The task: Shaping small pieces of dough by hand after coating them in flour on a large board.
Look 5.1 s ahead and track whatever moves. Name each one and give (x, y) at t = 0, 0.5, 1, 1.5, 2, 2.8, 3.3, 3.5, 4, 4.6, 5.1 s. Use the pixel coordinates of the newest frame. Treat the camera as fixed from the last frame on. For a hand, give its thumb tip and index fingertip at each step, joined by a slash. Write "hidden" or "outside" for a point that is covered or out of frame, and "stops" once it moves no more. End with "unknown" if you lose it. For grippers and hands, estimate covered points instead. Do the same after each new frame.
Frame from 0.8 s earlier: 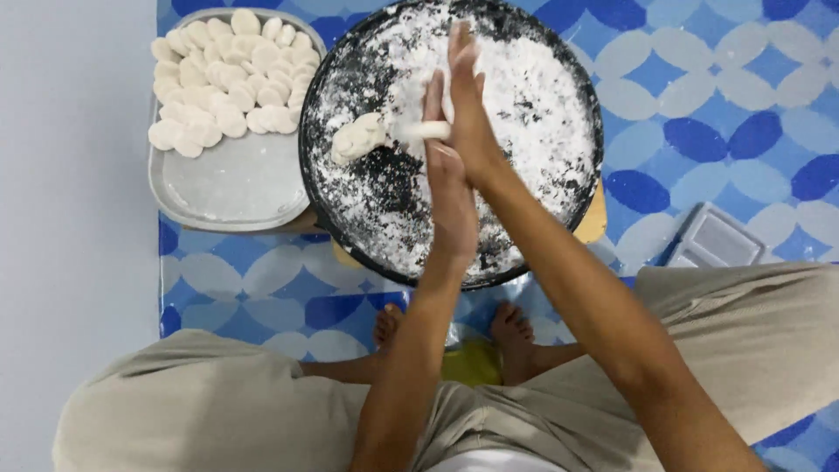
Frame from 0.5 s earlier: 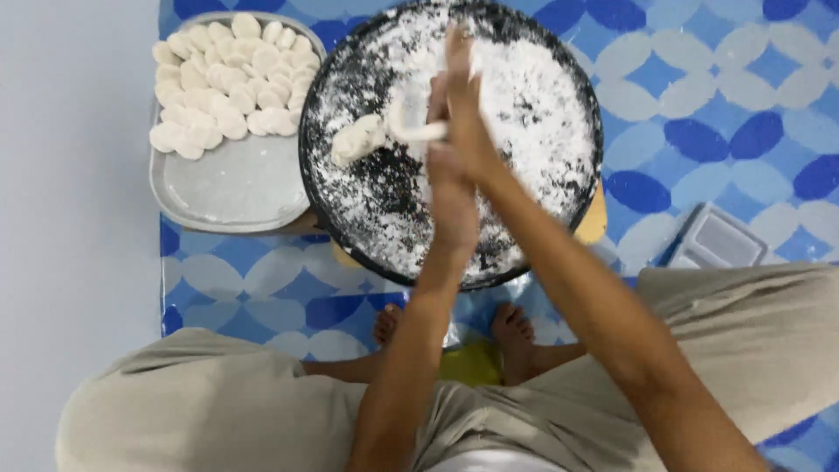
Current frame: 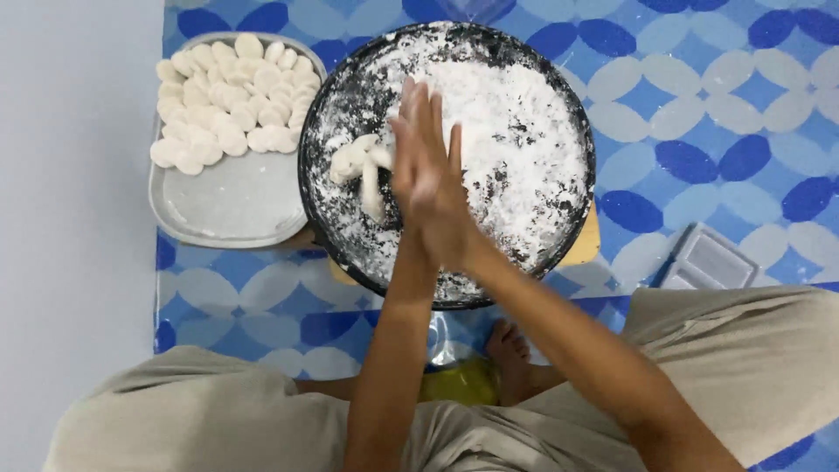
small piece of white dough: (380, 168) (439, 157) (475, 163) (441, 145) (445, 162) (434, 135) (407, 145) (424, 157) (448, 177) (484, 183) (506, 177)
left hand: (397, 140)/(415, 95) (465, 144)/(473, 119) (460, 151)/(461, 134) (436, 150)/(431, 130) (451, 158)/(433, 145) (441, 156)/(427, 127) (431, 153)/(442, 133) (447, 164)/(455, 155) (455, 185)/(469, 178) (476, 168)/(492, 192) (498, 151)/(538, 166)
right hand: (470, 41)/outside (531, 56)/(448, 36) (487, 103)/(446, 129) (429, 180)/(420, 176) (441, 164)/(452, 152) (448, 141)/(451, 88) (404, 193)/(453, 88) (418, 203)/(420, 105) (421, 212)/(408, 120) (446, 215)/(437, 124) (500, 149)/(481, 108)

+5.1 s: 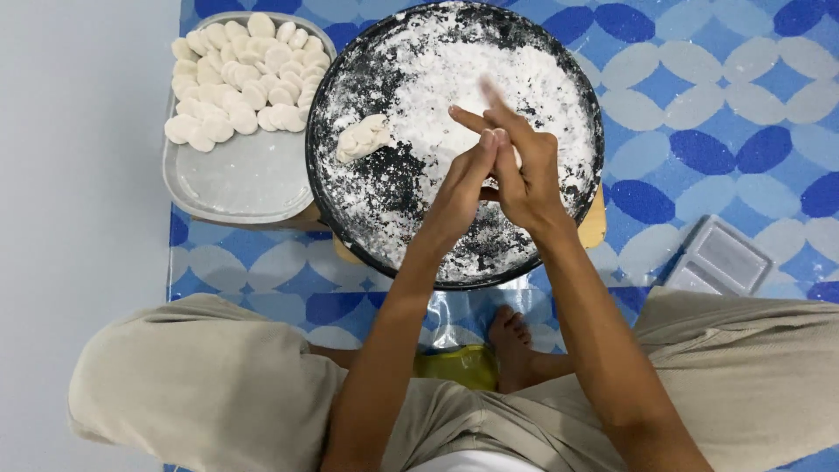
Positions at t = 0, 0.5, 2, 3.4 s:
small piece of white dough: (503, 160) (503, 172) (467, 168) (472, 153)
left hand: (494, 132)/(536, 151) (492, 140)/(503, 182) (471, 167)/(472, 147) (452, 139)/(488, 162)
right hand: (498, 132)/(480, 90) (534, 142)/(457, 98) (428, 215)/(421, 118) (459, 143)/(431, 110)

